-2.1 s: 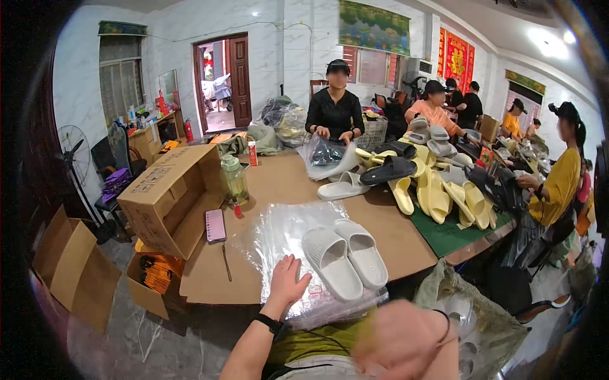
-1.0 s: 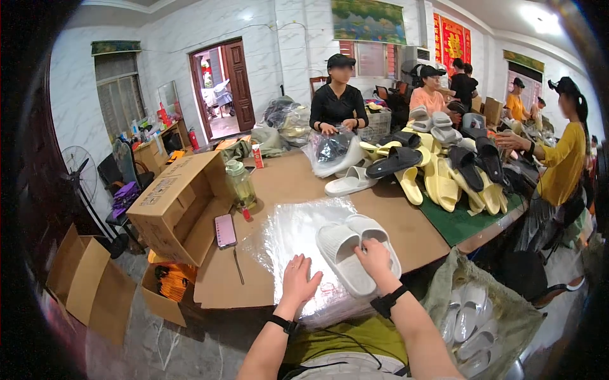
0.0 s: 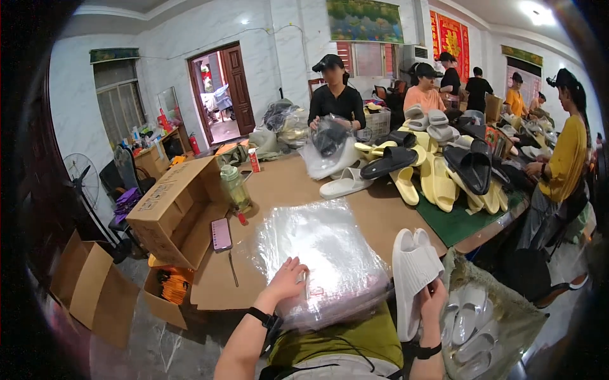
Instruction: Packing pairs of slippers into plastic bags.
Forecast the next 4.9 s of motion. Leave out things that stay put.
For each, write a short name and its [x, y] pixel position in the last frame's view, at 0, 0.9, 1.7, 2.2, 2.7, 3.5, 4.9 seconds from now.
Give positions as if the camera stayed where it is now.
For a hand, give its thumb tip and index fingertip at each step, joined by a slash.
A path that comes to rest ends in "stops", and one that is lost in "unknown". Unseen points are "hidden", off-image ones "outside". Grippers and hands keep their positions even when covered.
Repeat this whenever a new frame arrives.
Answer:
pair of light grey slippers: [416, 277] [397, 284] [397, 288] [388, 289] [354, 310] [343, 295] [340, 251]
clear plastic bag: [319, 256] [311, 257] [311, 257] [310, 257] [306, 256] [313, 258] [335, 252]
left hand: [303, 283]/[305, 272] [322, 292]/[326, 277] [327, 287]/[326, 281] [316, 278]/[315, 277] [318, 274]/[316, 271] [339, 291]/[339, 285] [343, 315]/[347, 307]
right hand: [424, 281]/[425, 280] [407, 289]/[409, 280] [404, 295]/[408, 283] [397, 296]/[402, 282] [373, 313]/[377, 301] [351, 297]/[360, 295] [337, 257]/[347, 251]

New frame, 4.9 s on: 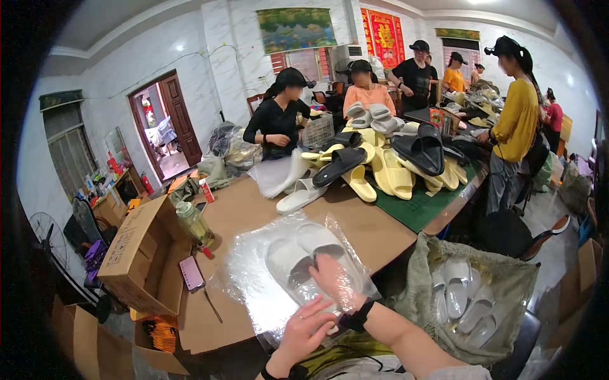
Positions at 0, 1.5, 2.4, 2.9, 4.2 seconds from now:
left hand: [332, 325]/[333, 317] [286, 297]/[269, 282] stops

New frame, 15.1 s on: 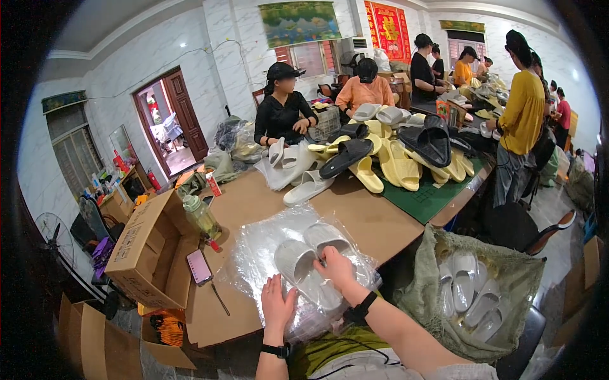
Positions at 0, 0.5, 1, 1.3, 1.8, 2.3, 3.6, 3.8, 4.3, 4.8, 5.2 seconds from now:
pair of light grey slippers: [316, 263] [318, 261] [342, 270] [446, 243] [484, 290] [445, 273] [458, 271] stops
clear plastic bag: [315, 266] [320, 264] [344, 271] [446, 245] [483, 292] [444, 275] [458, 272] stops
left hand: [294, 290]/[277, 276] [287, 290]/[274, 276] [283, 289]/[271, 274] [292, 291]/[276, 276] [293, 293]/[276, 278] [286, 291]/[272, 276] [292, 292]/[277, 277] [295, 295]/[279, 278] [297, 301]/[280, 286] [300, 300]/[285, 286] [299, 295]/[283, 280]
right hand: [314, 262]/[325, 256] [310, 260]/[319, 254] [333, 268]/[339, 262] [447, 241]/[454, 238] [485, 283]/[489, 284] [448, 270]/[453, 267] [372, 213]/[373, 206] [349, 199]/[351, 187] [329, 178]/[333, 171] [349, 162]/[355, 159] [382, 173]/[386, 168]

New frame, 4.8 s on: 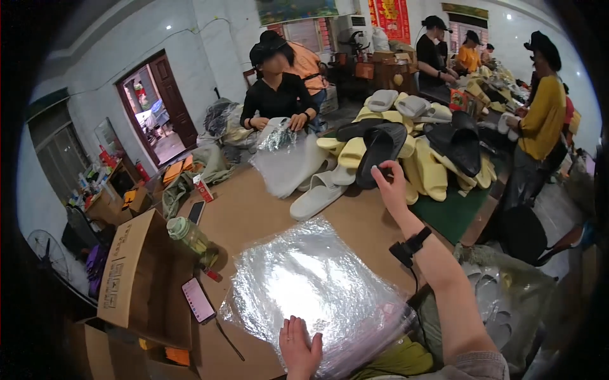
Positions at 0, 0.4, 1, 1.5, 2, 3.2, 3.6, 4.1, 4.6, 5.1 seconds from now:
pair of black slippers: [379, 152] [392, 185] [371, 295] [376, 298] [374, 285] [404, 305] [417, 314] [409, 322] [419, 316] [368, 362]
left hand: [319, 336]/[302, 321] [319, 332]/[299, 316] [315, 326]/[296, 311] [311, 328]/[293, 312] [310, 327]/[293, 311] [307, 327]/[295, 313] [309, 329]/[301, 313] [317, 336]/[306, 318] [323, 334]/[318, 326] [315, 324]/[313, 321]
right hand: [375, 170]/[383, 167] [432, 204]/[436, 197] [410, 273]/[406, 259] [366, 303]/[374, 278] [357, 279]/[366, 270] [397, 299]/[406, 296] [418, 307]/[427, 308] [412, 321]/[423, 320] [425, 317]/[429, 308] [388, 361]/[392, 348]

